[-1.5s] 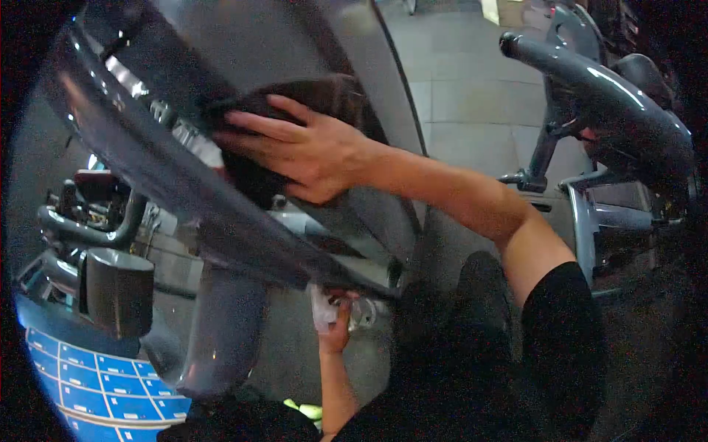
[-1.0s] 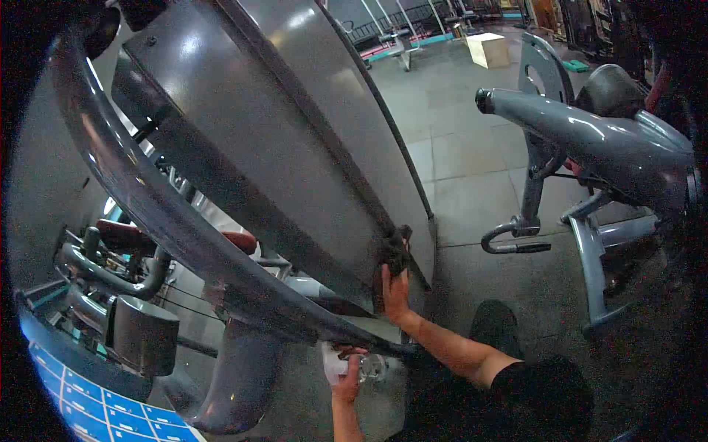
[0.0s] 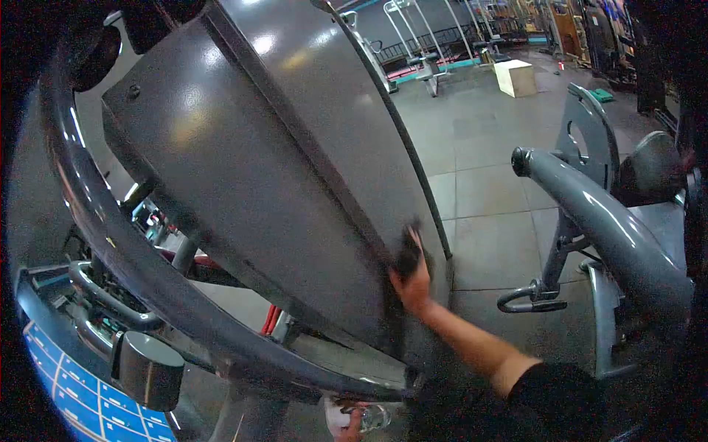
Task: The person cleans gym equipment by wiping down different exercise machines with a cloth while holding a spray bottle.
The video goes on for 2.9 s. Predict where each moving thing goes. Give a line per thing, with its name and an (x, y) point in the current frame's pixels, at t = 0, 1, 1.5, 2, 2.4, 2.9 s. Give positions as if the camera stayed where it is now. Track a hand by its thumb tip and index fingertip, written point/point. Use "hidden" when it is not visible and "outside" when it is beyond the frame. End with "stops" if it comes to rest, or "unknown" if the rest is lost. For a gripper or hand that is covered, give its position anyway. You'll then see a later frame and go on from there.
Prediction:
dark cleaning cloth: (407, 254) (365, 180) (331, 146) (337, 217) (437, 309) (436, 311)
clear spray bottle with white trigger: (357, 418) (356, 418) (358, 416) (349, 428) (351, 422) (347, 429)
left hand: (360, 405)/(344, 391) (361, 416)/(346, 402) (359, 412)/(356, 403) (350, 427)/(344, 421) (346, 422)/(350, 414) (341, 429)/(345, 423)
right hand: (387, 269)/(416, 232) (352, 218)/(359, 157) (311, 155)/(333, 112) (325, 187)/(355, 128) (421, 323)/(431, 301) (424, 328)/(430, 310)

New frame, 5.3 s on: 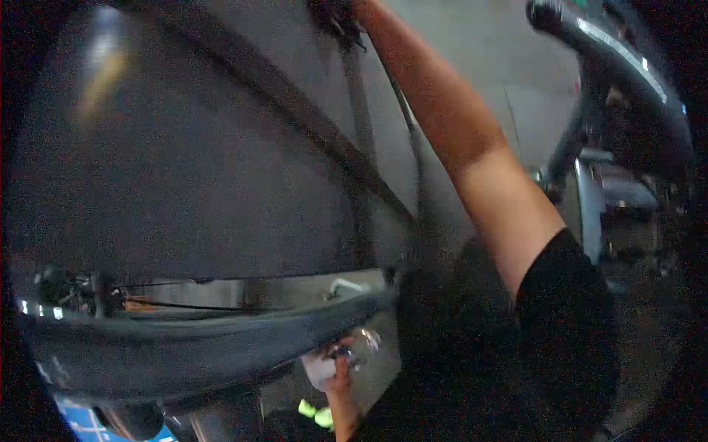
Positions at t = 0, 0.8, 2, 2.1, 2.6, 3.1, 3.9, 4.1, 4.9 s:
dark cleaning cloth: (335, 20) (390, 201) (377, 218) (374, 182) (416, 198) (341, 74) (415, 215) (389, 141) (358, 140)
clear spray bottle with white trigger: (343, 355) (345, 361) (340, 361) (340, 362) (342, 363) (345, 360) (342, 378) (344, 359) (340, 361)
left hand: (343, 359)/(325, 347) (334, 372)/(334, 352) (326, 368)/(333, 350) (328, 371)/(333, 353) (331, 372)/(336, 355) (333, 364)/(337, 349) (327, 383)/(334, 371) (341, 360)/(344, 350) (342, 352)/(330, 341)
right hand: outside (373, 205)/(402, 180) (346, 247)/(361, 201) (339, 213)/(352, 155) (423, 179)/(410, 187) (328, 13)/outside (411, 207)/(415, 204) (375, 170)/(392, 142) (352, 172)/(370, 132)

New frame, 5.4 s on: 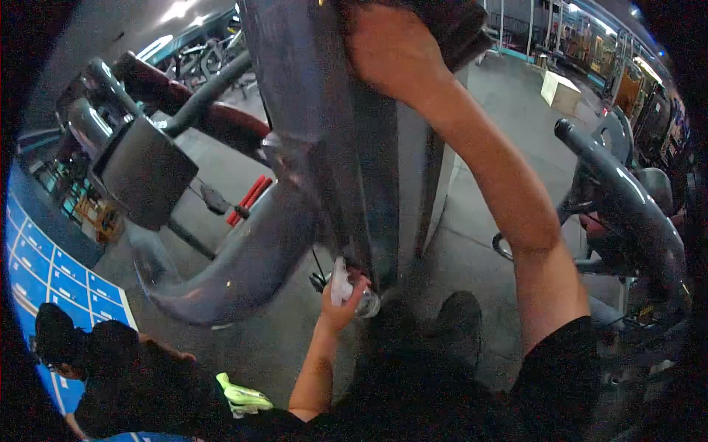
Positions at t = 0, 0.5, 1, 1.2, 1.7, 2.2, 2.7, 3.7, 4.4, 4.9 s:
dark cleaning cloth: (442, 31) (413, 250) (336, 197) (354, 186) (370, 299) (357, 244) (363, 282) (367, 284) (362, 267) (378, 308)
clear spray bottle with white trigger: (354, 293) (352, 292) (360, 299) (362, 334) (339, 363) (336, 360) (340, 335) (324, 330) (322, 333) (332, 330)
left hand: (363, 283)/(354, 266) (361, 281)/(354, 267) (369, 293)/(364, 280) (370, 323)/(364, 310) (345, 354)/(338, 344) (338, 350)/(333, 342) (347, 325)/(340, 315) (322, 315)/(316, 308) (320, 317)/(312, 310) (329, 313)/(323, 308)
right hand: (342, 51)/(342, 21) (396, 265)/(384, 252) (315, 124)/(334, 54) (338, 202)/(361, 170) (364, 298)/(376, 276) (337, 255)/(369, 222) (346, 290)/(376, 271) (352, 288)/(378, 273) (345, 257)/(371, 244) (381, 313)/(386, 304)

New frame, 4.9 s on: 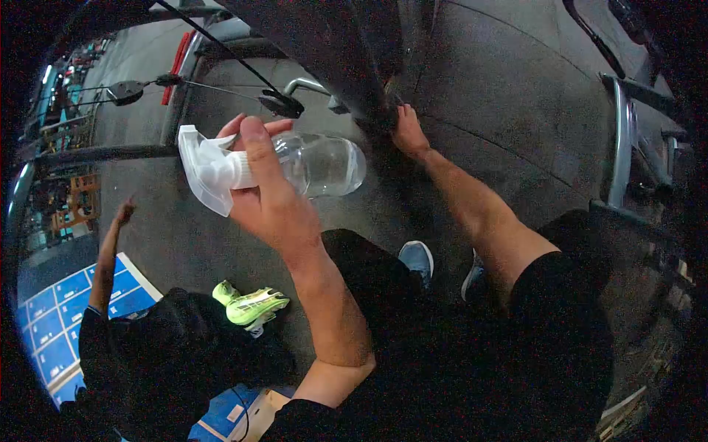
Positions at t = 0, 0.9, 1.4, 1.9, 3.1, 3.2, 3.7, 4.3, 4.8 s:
dark cleaning cloth: (387, 116) (303, 9) (372, 106) hidden hidden hidden (321, 65) (365, 112) (336, 62)
clear spray bottle with white trigger: (279, 168) (269, 157) (273, 163) (247, 186) (212, 227) (206, 254) (211, 279) (219, 253) (253, 181)
left hand: (249, 122)/(241, 120) (232, 120)/(236, 117) (234, 119)/(237, 116) (213, 144)/(211, 136) (159, 202)/(172, 190) (143, 239)/(157, 216) (146, 270)/(158, 244) (149, 239)/(163, 215) (186, 146)/(203, 137)
right hand: (393, 124)/(397, 107) (270, 57)/outside (357, 123)/(383, 91) unknown

